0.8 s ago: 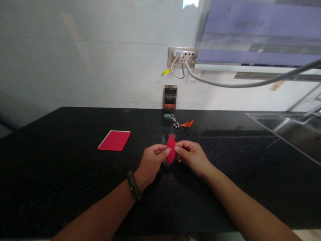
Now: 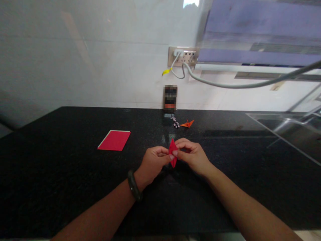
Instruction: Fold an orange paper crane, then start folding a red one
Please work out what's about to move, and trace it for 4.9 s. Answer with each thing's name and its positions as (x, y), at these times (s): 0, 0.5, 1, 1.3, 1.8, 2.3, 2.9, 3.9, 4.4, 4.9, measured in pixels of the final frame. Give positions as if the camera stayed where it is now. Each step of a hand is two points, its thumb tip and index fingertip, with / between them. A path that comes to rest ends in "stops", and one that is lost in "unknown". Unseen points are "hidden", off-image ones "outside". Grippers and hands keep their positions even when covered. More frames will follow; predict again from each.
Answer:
partly folded red paper crane: (173, 153) (172, 151) (172, 151) (172, 153) (170, 150) (170, 149) (170, 151) (169, 146) (170, 151) (171, 153)
left hand: (176, 156)/(173, 156) (175, 154)/(172, 152) (170, 152)/(172, 152) (173, 152)/(174, 154) (171, 149)/(169, 151) (171, 150)/(171, 155) (171, 150)/(168, 159) (174, 150)/(176, 153) (172, 152)/(172, 151) (172, 154)/(169, 150)

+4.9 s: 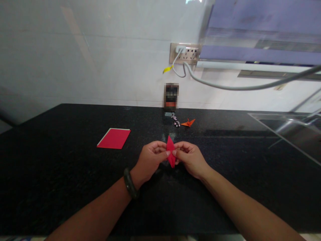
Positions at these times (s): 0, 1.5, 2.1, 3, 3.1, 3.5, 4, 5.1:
left hand: (172, 153)/(169, 149) (171, 150)/(172, 156) (171, 150)/(172, 158) (177, 159)/(175, 161) (177, 159)/(175, 161) (174, 150)/(174, 158) (171, 147)/(173, 160) (169, 151)/(172, 152)
right hand: (172, 152)/(172, 149) (173, 150)/(171, 152) (175, 149)/(176, 159) (172, 152)/(177, 157) (173, 151)/(177, 157) (177, 147)/(176, 155) (175, 149)/(173, 150) (174, 151)/(171, 144)

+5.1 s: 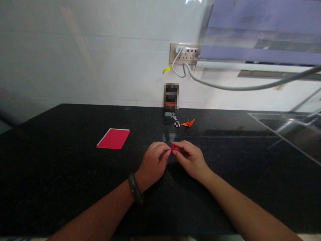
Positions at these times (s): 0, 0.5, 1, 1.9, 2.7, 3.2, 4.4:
partly folded red paper crane: (173, 148) (173, 150) (173, 152) (171, 151) (169, 152) (169, 154) (169, 157)
left hand: (169, 151)/(172, 153) (170, 154)/(172, 153) (171, 153)/(168, 146) (172, 150)/(173, 154) (169, 149)/(166, 160) (167, 145)/(171, 154) (170, 148)/(171, 159)
right hand: (174, 152)/(171, 145) (175, 152)/(173, 153) (175, 150)/(172, 151) (173, 149)/(176, 156) (170, 155)/(174, 164) (175, 150)/(171, 148) (173, 156)/(171, 149)

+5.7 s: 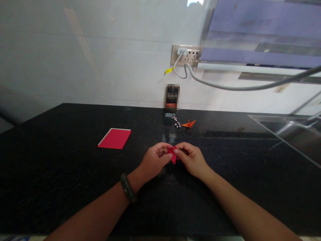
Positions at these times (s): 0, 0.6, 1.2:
left hand: (174, 155)/(173, 150) (171, 150)/(171, 153) (171, 151)/(166, 145)

